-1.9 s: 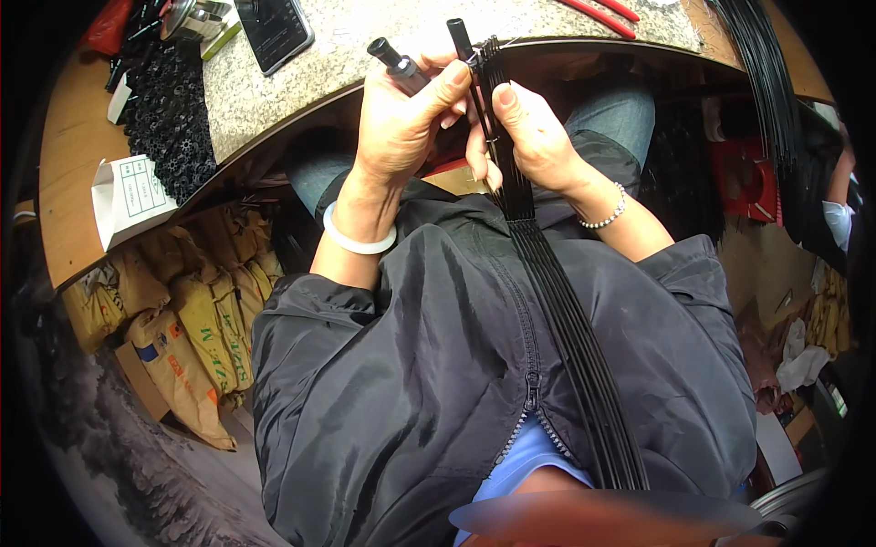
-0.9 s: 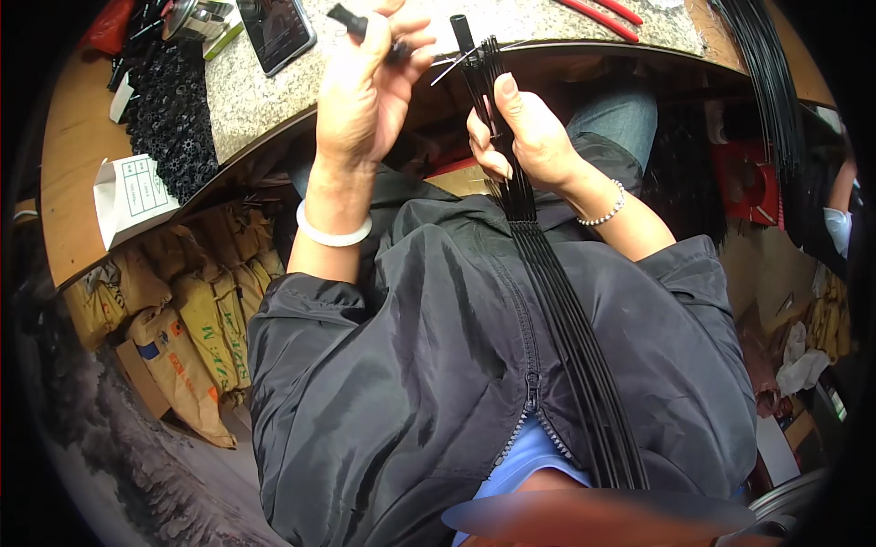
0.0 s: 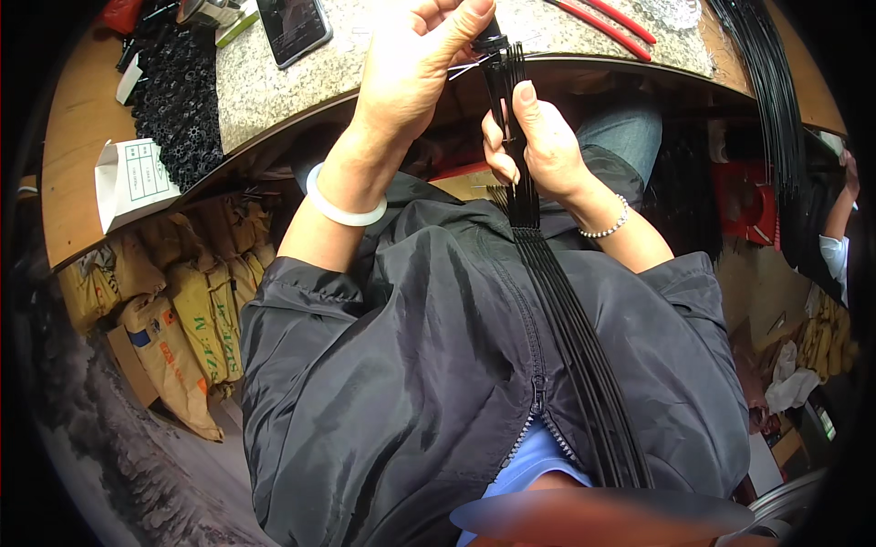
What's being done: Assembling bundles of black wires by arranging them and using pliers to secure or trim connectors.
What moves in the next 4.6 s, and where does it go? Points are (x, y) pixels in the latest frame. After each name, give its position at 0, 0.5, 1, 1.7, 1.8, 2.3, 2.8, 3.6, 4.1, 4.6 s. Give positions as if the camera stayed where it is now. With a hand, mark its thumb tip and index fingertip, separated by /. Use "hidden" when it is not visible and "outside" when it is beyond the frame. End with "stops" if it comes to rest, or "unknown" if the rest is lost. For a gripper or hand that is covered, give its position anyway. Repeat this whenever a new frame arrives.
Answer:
bundle of black wire ribs: (530, 243) (530, 243) (531, 242) (530, 245) (530, 246) (532, 245) (533, 245) (530, 244) (528, 240) (572, 157)
black cylindrical connector: (486, 27) (485, 18) (484, 22) (481, 24) (480, 24) (481, 24) (485, 24) (516, 29) (522, 28) (599, 91)
left hand: outside (492, 17)/(509, 20) (477, 39)/(505, 40) (466, 37)/(494, 41) (467, 38)/(496, 41) (466, 37)/(494, 38) (473, 46)/(499, 29) (521, 89)/(531, 40) (526, 92)/(534, 45) (562, 137)/(575, 102)
right hand: (524, 80)/(493, 143) (528, 81)/(492, 142) (532, 86)/(500, 151) (527, 95)/(495, 153) (519, 103)/(494, 155) (514, 95)/(492, 150) (534, 87)/(494, 147) (551, 88)/(515, 154) (558, 90)/(521, 155) (584, 151)/(535, 159)

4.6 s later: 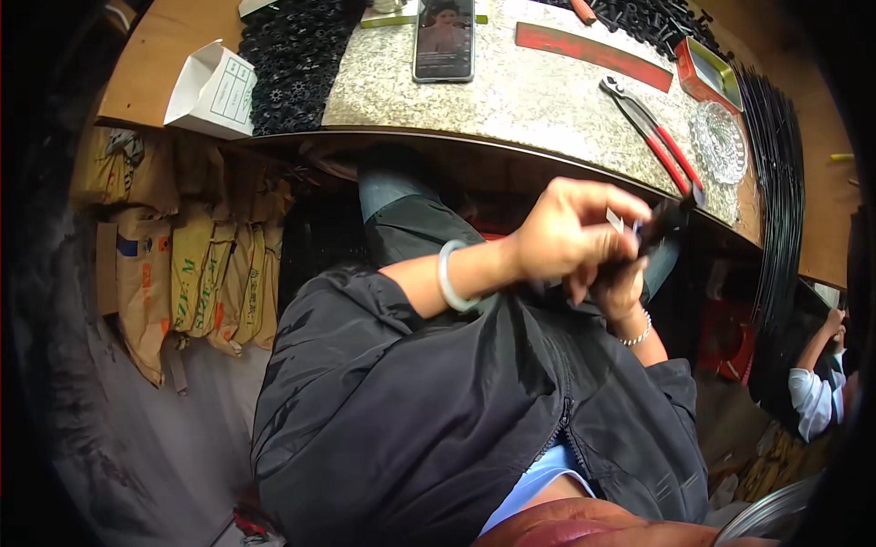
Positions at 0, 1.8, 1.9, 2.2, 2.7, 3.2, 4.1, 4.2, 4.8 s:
bundle of black wire ribs: (623, 260) (572, 175) (572, 175) (576, 176) (573, 176) stops
black cylindrical connector: (664, 222) (594, 90) (595, 90) (596, 91) (592, 91) (592, 96) (581, 98) (580, 97) (585, 104)
left hand: (632, 244)/(643, 222) (581, 108)/(589, 98) (581, 109)/(589, 99) (557, 125)/(591, 119) (605, 118)/(603, 122) (589, 112)/(588, 102) (574, 108)/(582, 96) (568, 115)/(591, 94) (563, 120)/(591, 123)
right hand: (630, 258)/(587, 252) (595, 138)/(579, 130) (596, 136)/(577, 129) (590, 134)/(575, 131) (587, 133)/(576, 126) (589, 136)/(579, 126) (587, 144)/(582, 129) (584, 139)/(578, 122) (601, 143)/(588, 124)

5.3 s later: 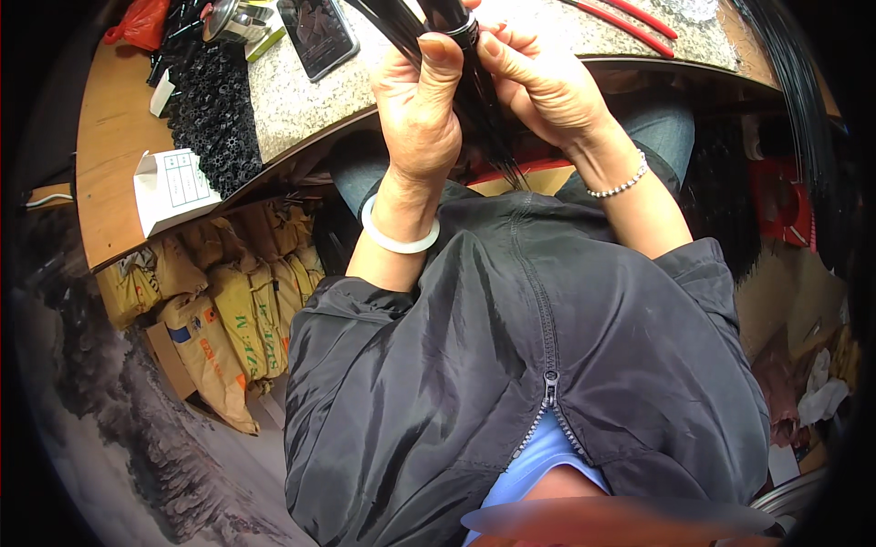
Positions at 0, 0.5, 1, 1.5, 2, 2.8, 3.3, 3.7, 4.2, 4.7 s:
bundle of black wire ribs: (478, 104) (433, 79) (414, 68) (436, 88) (423, 81) (443, 81) (477, 123) (474, 121) stops
black cylindrical connector: (446, 14) (374, 9) (358, 29) (410, 25) (387, 33) (420, 35) (435, 29) stops
left hand: (425, 39)/(473, 36) (322, 26)/outside (470, 39)/(468, 2) (467, 47)/(476, 33) (459, 74)/(468, 37) (505, 83)/(475, 19) (416, 49)/(439, 12) (405, 51)/(430, 11) (410, 54)/(424, 13) (420, 50)/(436, 9)
right hand: (493, 44)/(466, 30) (436, 125)/(428, 95) (444, 151)/(445, 94) (403, 64)/(417, 1) (478, 78)/(492, 60) (499, 110)/(505, 86) (467, 86)/(472, 56) (460, 82)/(463, 61) (466, 84)/(467, 71) (469, 77)/(465, 70)

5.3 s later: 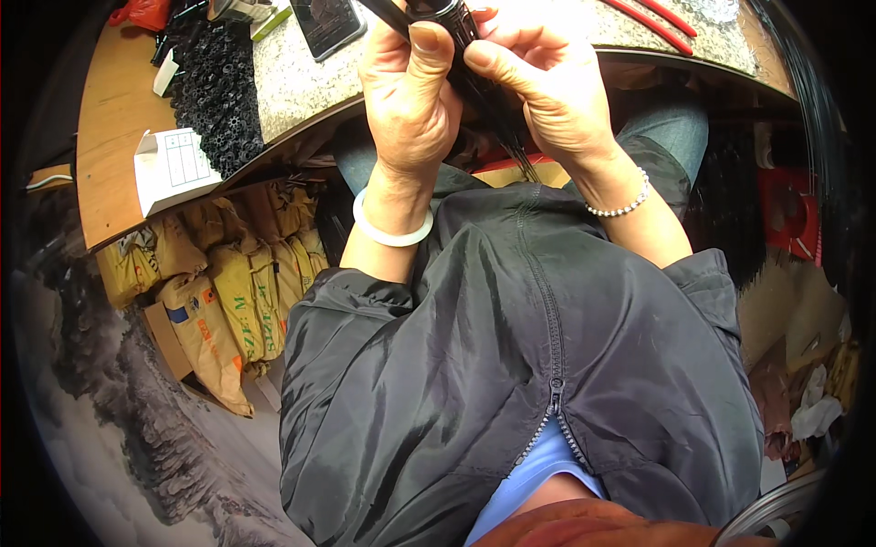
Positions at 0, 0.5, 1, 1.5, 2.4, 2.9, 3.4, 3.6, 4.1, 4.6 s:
bundle of black wire ribs: (482, 93) (482, 82) (481, 83) (487, 83) (413, 45) (447, 48) (403, 36) (376, 41) (379, 28) (385, 31)
black cylindrical connector: (434, 5) (435, 2) (431, 0) (442, 2) (340, 3) outside outside outside outside outside
red-handled pliers: (637, 7) (637, 7) (637, 7) (637, 7) (637, 7) (637, 7) outside outside (571, 20) (560, 25)
left hand: (401, 33)/outside (414, 27)/outside (396, 38)/outside (418, 3)/outside (481, 9)/outside (495, 14)/outside (442, 6)/(451, 6) outside outside (409, 11)/outside
right hand: (479, 56)/(483, 46) (491, 33)/(469, 29) (487, 40)/(472, 36) (488, 31)/(462, 29) (459, 127)/(464, 67) (486, 41)/(491, 28) (631, 8)/outside (636, 8)/outside (649, 83)/(647, 30) (641, 86)/(654, 32)

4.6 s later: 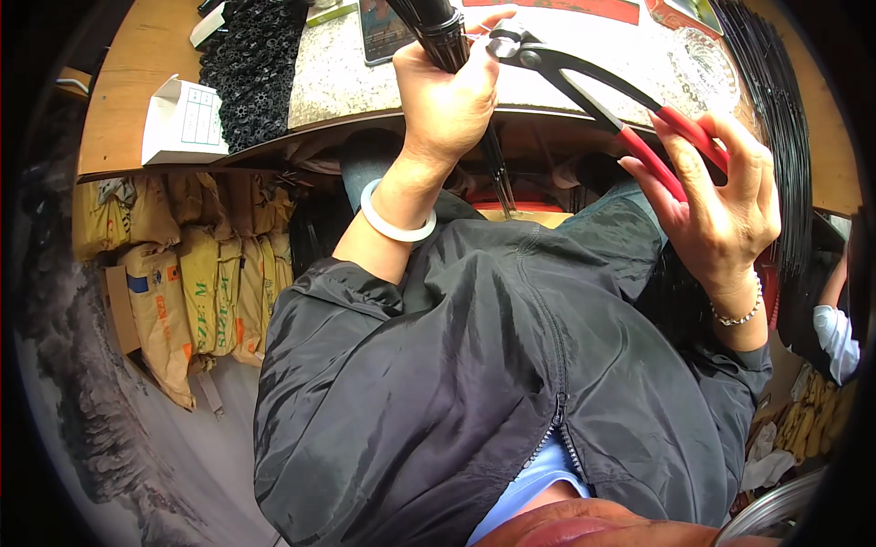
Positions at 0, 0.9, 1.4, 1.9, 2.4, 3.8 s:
bundle of black wire ribs: (449, 59) (463, 58) (460, 56) (461, 78) (473, 91) (476, 73)
black cylindrical connector: (433, 11) (450, 13) (447, 13) (446, 31) (462, 40) (466, 21)
red-handled pliers: (610, 103) (620, 101) (614, 97) (596, 127) (582, 173) (625, 103)
left hand: (477, 49)/(482, 31) (509, 71)/(516, 82) (494, 47)/(506, 25) (510, 64)/(519, 53) (525, 84)/(542, 45) (536, 59)/(544, 29)
right hand: (652, 159)/(674, 123) (662, 159)/(682, 119) (664, 154)/(680, 119) (647, 188)/(665, 197) (620, 277)/(600, 224) (648, 163)/(641, 141)

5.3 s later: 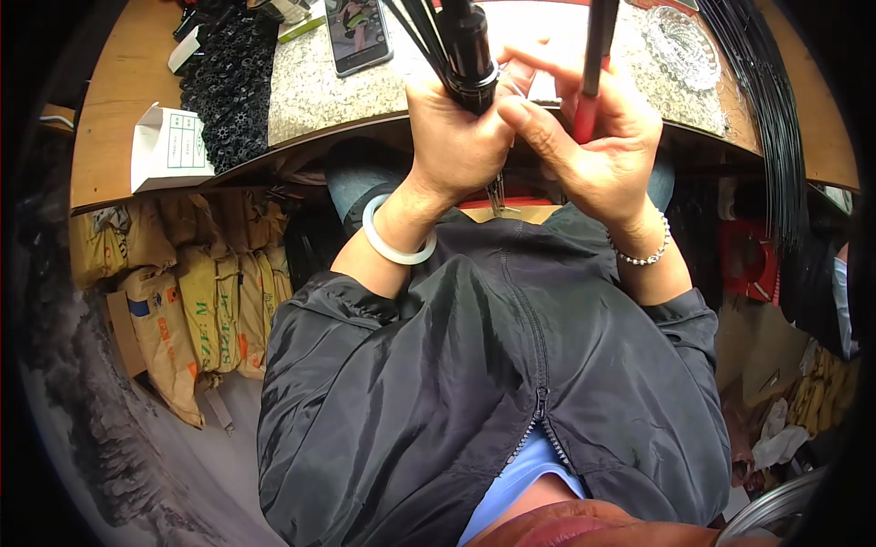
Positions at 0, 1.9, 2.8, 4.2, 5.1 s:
bundle of black wire ribs: (475, 100) (443, 96) (466, 95) (490, 106) (473, 118)
black cylindrical connector: (467, 44) (429, 37) (462, 36) (483, 50) (455, 61)
red-handled pliers: (595, 55) (567, 136) (562, 142) (698, 58) (670, 75)
left hand: (523, 77)/(532, 54) (505, 61)/(511, 35) (519, 71)/(527, 45) (552, 78)/(558, 45) (543, 92)/(547, 71)
right hand: (505, 117)/(513, 54) (597, 218)/(583, 164) (581, 172)/(584, 199) (618, 62)/(597, 66) (567, 87)/(558, 69)

